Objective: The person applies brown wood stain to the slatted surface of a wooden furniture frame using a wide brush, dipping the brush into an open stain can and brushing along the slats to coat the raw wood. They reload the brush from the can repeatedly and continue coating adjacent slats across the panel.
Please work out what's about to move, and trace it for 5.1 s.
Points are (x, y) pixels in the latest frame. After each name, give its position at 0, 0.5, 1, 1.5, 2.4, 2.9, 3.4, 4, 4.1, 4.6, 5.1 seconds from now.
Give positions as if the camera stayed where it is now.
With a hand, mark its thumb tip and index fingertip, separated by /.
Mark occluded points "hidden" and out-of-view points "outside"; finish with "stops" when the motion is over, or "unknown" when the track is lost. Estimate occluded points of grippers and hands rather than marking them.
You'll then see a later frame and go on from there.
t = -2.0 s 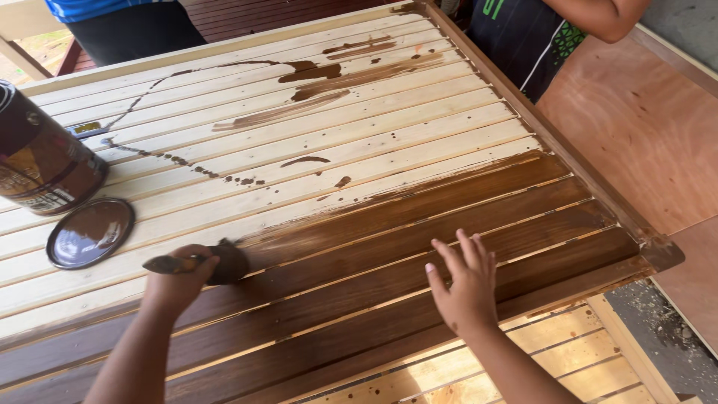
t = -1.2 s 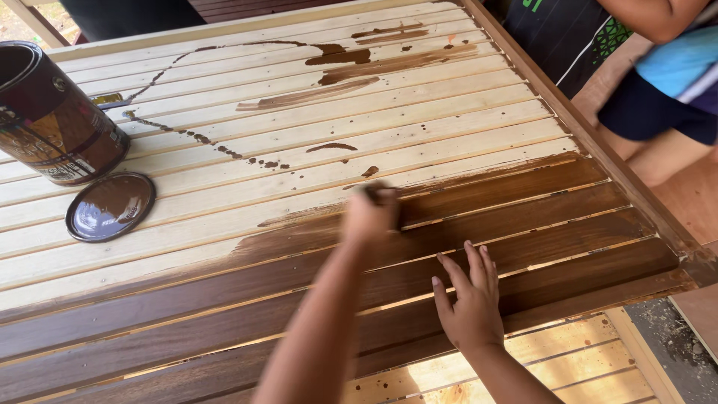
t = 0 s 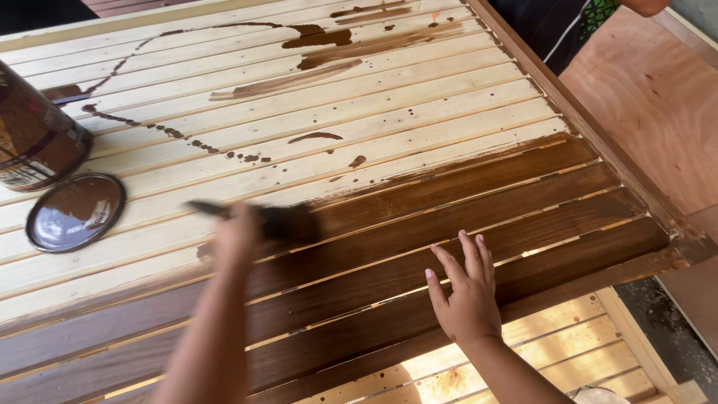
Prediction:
wide paintbrush with black and yellow handle: (263, 220) (306, 218) (60, 270) (385, 202) (218, 236) (241, 230) (103, 254) (149, 254) (82, 276) (320, 204) (499, 160)
left hand: (241, 204)/(241, 212) (302, 205)/(307, 205) (79, 251)/(69, 257) (378, 213)/(372, 205) (211, 239)/(208, 238) (231, 219)/(236, 217) (89, 242)/(103, 241) (118, 241)/(132, 247) (52, 263)/(59, 264) (303, 191)/(313, 194) (495, 145)/(498, 149)

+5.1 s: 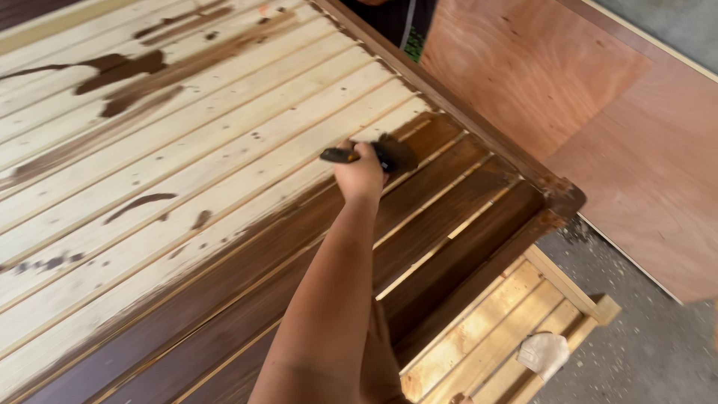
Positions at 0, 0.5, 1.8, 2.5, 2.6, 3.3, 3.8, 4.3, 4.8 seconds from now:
wide paintbrush with black and yellow handle: (370, 157) (268, 228) (212, 286) outside outside outside outside outside outside
left hand: (360, 143)/(366, 145) (260, 220)/(268, 218) (218, 280)/(219, 273) outside outside outside outside outside outside
right hand: (325, 331)/(328, 292) (317, 334)/(314, 307) (303, 316)/(298, 289) outside outside outside outside outside outside

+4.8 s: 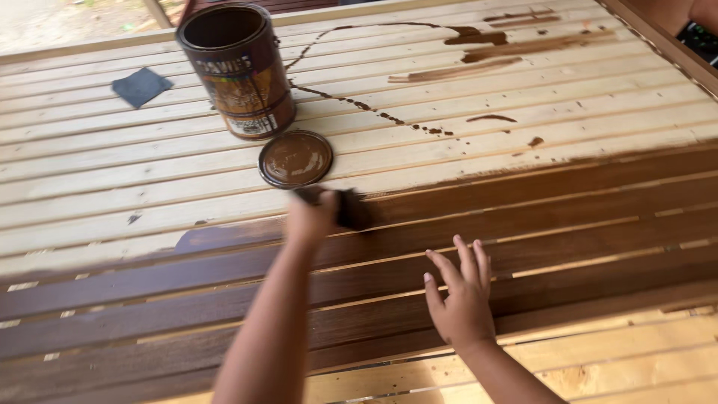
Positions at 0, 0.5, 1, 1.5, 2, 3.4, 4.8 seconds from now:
wide paintbrush with black and yellow handle: (332, 204) (115, 252) (232, 210) (178, 240) (228, 221) (273, 200) (274, 203)
left hand: (331, 190)/(327, 191) (108, 240)/(124, 243) (234, 194)/(235, 203) (186, 227)/(182, 236) (234, 210)/(227, 215) (281, 191)/(277, 195) (282, 195)/(277, 200)
right hand: (427, 277)/(428, 255) (375, 286)/(385, 259) (375, 287)/(386, 261) (373, 289)/(382, 264) (375, 288)/(383, 264) (373, 289)/(382, 267) (373, 293)/(380, 271)

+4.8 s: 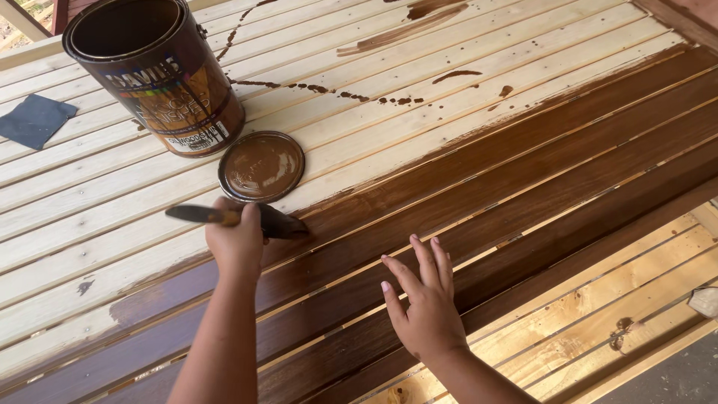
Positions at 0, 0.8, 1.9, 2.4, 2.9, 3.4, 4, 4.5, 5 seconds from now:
wide paintbrush with black and yellow handle: (247, 219) (371, 179) (293, 230) (404, 181) (96, 326) (438, 144) (394, 183) (27, 352) (118, 306)
left hand: (253, 208)/(249, 214) (377, 166)/(367, 172) (291, 248)/(287, 222) (410, 170)/(398, 177) (127, 293)/(115, 318) (454, 138)/(441, 135) (407, 176)/(396, 171) (44, 336)/(35, 326) (121, 311)/(121, 298)
right hand: (385, 286)/(385, 261) (388, 292)/(385, 266) (407, 265)/(408, 239) (495, 208)/(485, 194) (454, 199)/(443, 188) (533, 193)/(521, 180) (497, 213)/(488, 197) (279, 279)/(275, 260) (284, 293)/(283, 271)

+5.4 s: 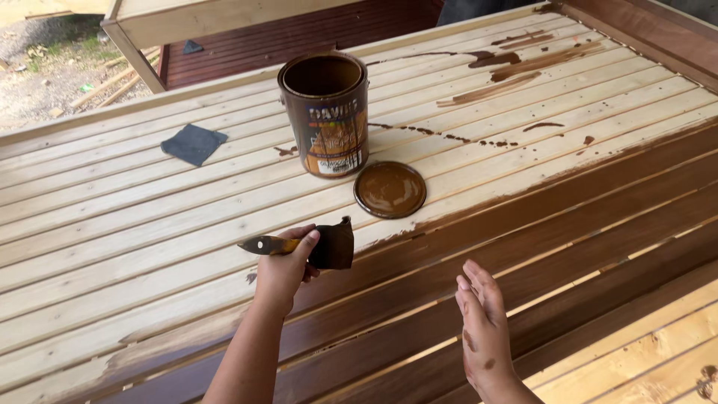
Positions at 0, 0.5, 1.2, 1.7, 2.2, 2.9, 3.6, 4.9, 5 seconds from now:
wide paintbrush with black and yellow handle: (303, 245) (341, 171) hidden hidden (293, 87) (314, 137) (366, 190) (329, 227) (308, 243)
left hand: (314, 230)/(316, 229) (346, 155)/(338, 165) (337, 97)/(317, 85) (344, 106)/(322, 94) (273, 60)/(269, 74) (283, 142)/(284, 147) (365, 174)/(353, 177) (303, 226)/(317, 220) (298, 233)/(298, 238)
right hand: (469, 290)/(472, 265) (456, 232)/(455, 214) (453, 222)/(456, 208) (454, 220)/(458, 205) (447, 222)/(452, 207) (477, 250)/(483, 226) (501, 267)/(503, 245) (478, 249)/(473, 227) (457, 255)/(450, 232)

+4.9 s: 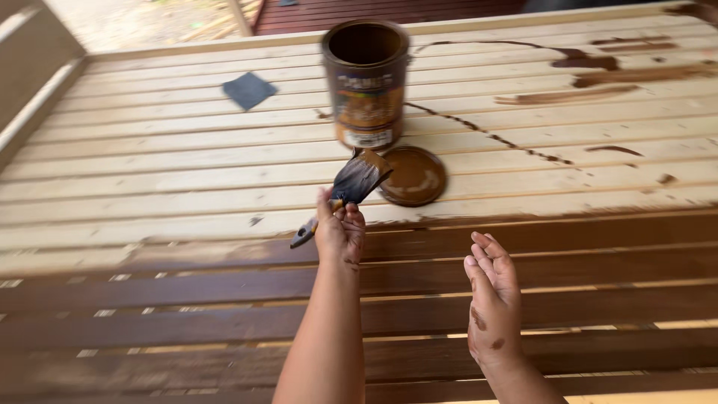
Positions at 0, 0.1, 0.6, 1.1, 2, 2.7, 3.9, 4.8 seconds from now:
wide paintbrush with black and yellow handle: (341, 199) (316, 208) (207, 252) (4, 270) outside outside outside outside
left hand: (316, 190)/(332, 189) (308, 195)/(309, 200) (209, 244)/(208, 255) (12, 266)/(12, 268) outside outside outside outside
right hand: (473, 262)/(478, 239) (448, 261)/(452, 237) (349, 288)/(360, 264) (232, 300)/(250, 273) (263, 278)/(270, 252) (261, 295)/(266, 269) (231, 296)/(234, 270) (214, 309)/(220, 283)

